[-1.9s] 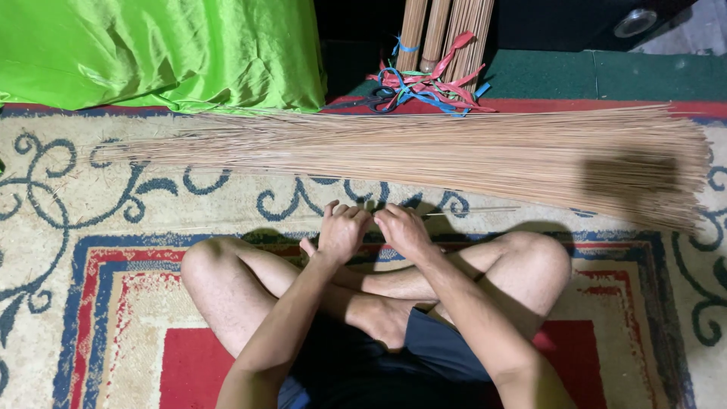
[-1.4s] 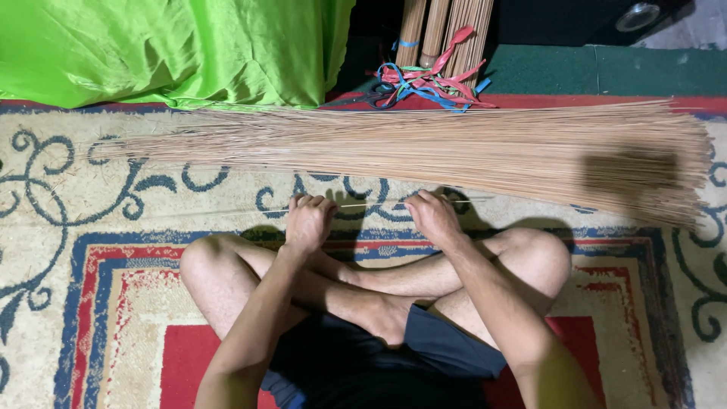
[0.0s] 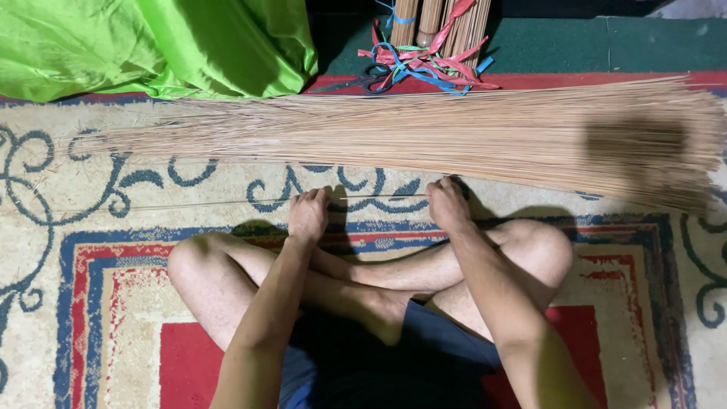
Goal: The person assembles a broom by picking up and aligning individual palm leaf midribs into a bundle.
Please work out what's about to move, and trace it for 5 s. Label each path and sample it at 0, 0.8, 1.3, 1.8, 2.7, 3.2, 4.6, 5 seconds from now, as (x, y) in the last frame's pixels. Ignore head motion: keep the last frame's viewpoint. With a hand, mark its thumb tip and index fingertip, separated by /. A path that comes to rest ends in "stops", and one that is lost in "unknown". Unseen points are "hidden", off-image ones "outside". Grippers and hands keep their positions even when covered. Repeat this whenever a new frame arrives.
left hand: (329, 202)/(324, 198) (324, 203)/(319, 199) (324, 203)/(320, 200) (325, 201)/(322, 202) (333, 189)/(329, 179) (338, 151)/(337, 151) (330, 170)/(334, 162) (324, 181)/(320, 178)
right hand: (430, 200)/(429, 197) (428, 209)/(423, 202) (436, 203)/(435, 198) (435, 202)/(432, 199) (406, 181)/(407, 174) (377, 152)/(379, 146) (386, 166)/(386, 162) (419, 181)/(417, 177)

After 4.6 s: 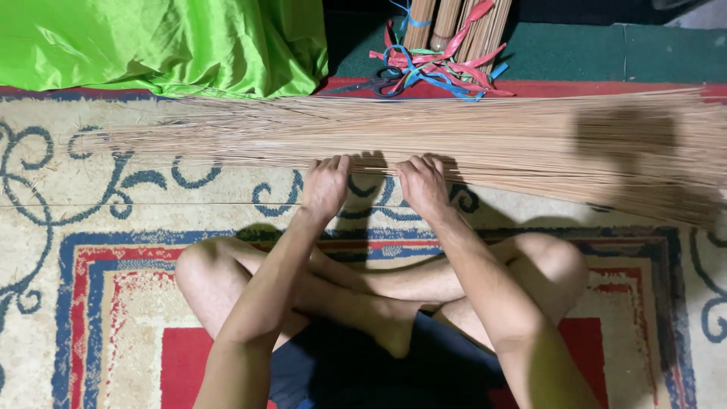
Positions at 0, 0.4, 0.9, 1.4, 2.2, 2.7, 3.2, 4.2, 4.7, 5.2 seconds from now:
thin palm leaf midrib: (273, 168) (269, 183) (243, 206) (252, 202) (263, 199) (251, 207) (240, 202) (248, 201) (249, 201) (240, 204)
left hand: (340, 176)/(345, 168) (334, 188)/(330, 184) (361, 202)/(359, 200) (341, 200)/(335, 201) (327, 199)/(323, 199) (376, 214)/(374, 211) (340, 206)/(337, 201) (335, 204)/(332, 199) (338, 202)/(342, 204) (330, 206)/(332, 203)
right hand: (398, 174)/(398, 170) (431, 190)/(429, 186) (400, 199)/(400, 197) (419, 200)/(416, 197) (435, 204)/(431, 201) (426, 216)/(422, 215) (448, 213)/(446, 211) (465, 202)/(458, 198) (462, 205)/(455, 199) (454, 207)/(447, 203)

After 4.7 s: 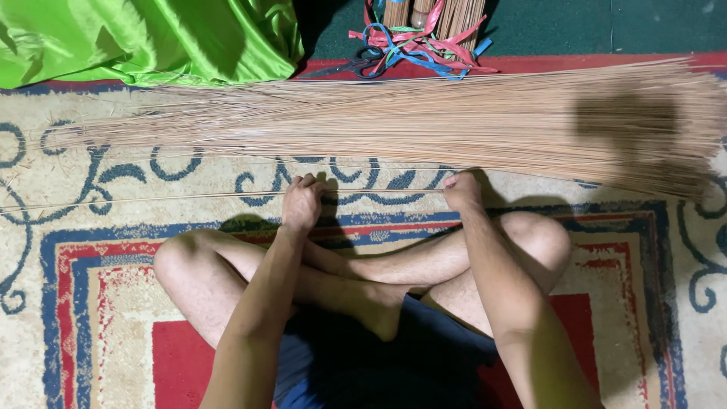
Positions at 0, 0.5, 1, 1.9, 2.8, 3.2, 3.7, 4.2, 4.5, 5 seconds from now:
thin palm leaf midrib: hidden hidden hidden hidden hidden hidden (256, 164) (245, 186) (240, 194) (235, 198)
left hand: (323, 190)/(328, 193) (315, 195)/(318, 191) (315, 197)/(314, 188) (288, 195)/(296, 189) (303, 198)/(304, 182) (322, 172)/(324, 168) (320, 170)/(319, 168) (316, 185)/(316, 181) (325, 191)/(326, 183) (325, 192)/(326, 192)
right hand: (450, 188)/(443, 183) (441, 191)/(434, 187) (465, 181)/(459, 174) (441, 191)/(437, 189) (424, 185)/(423, 179) (385, 175)/(385, 170) (386, 177)/(387, 173) (407, 179)/(409, 177) (410, 180)/(411, 179) (407, 188)/(408, 186)

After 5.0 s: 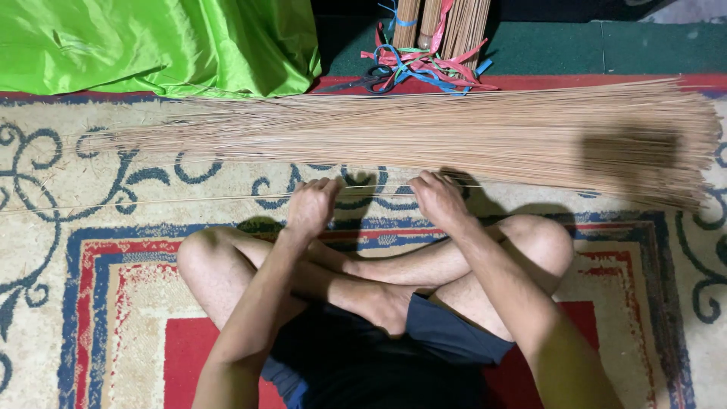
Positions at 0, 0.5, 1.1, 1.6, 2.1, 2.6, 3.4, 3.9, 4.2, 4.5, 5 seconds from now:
left hand: (335, 192)/(336, 192) (354, 205)/(353, 207) (348, 203)/(346, 201) (335, 200)/(332, 199) (321, 192)/(316, 190) (320, 189)/(314, 191) (315, 195)/(311, 193) (311, 195)/(314, 192) stops
right hand: (412, 190)/(413, 189) (393, 197)/(392, 195) (402, 197)/(401, 195) (428, 199)/(426, 195) (448, 193)/(448, 189) (458, 190)/(458, 180) (462, 189)/(454, 186) (458, 194)/(451, 187) (456, 196)/(449, 188) (453, 196)/(449, 188) (461, 188)/(457, 184)

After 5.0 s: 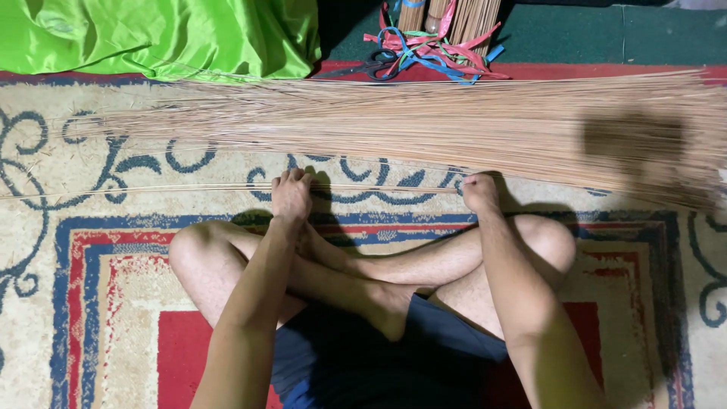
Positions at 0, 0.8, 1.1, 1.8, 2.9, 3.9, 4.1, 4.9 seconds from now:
thin palm leaf midrib: hidden hidden hidden (263, 174) (261, 181) (256, 187) (254, 201) (263, 194)
left hand: (306, 187)/(311, 183) (324, 172)/(328, 168) (328, 165)/(329, 163) (322, 177)/(327, 171) (319, 181)/(317, 181) (342, 180)/(339, 180) (386, 197)/(384, 193) (323, 187)/(321, 186)
right hand: (467, 183)/(463, 178) (394, 177)/(394, 171) (388, 176)/(390, 169) (393, 176)/(392, 171) (439, 183)/(440, 181) (431, 182)/(432, 181) (400, 196)/(399, 194) (472, 179)/(468, 175)

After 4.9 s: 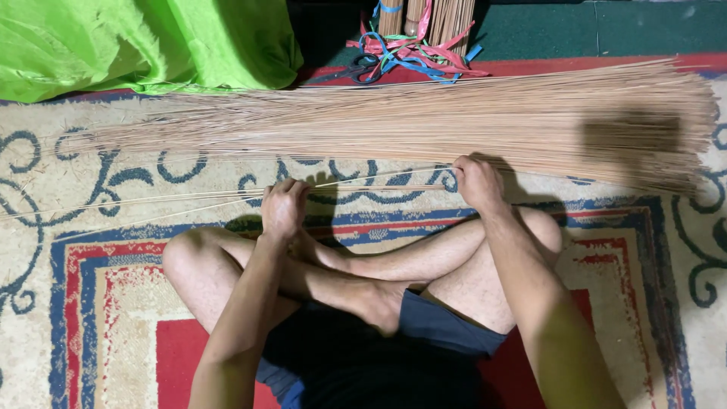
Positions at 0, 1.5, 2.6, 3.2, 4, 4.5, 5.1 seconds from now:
thin palm leaf midrib: (252, 199) (241, 191) (229, 193) stops
right hand: (455, 173)/(452, 170) (457, 188)/(447, 176) stops

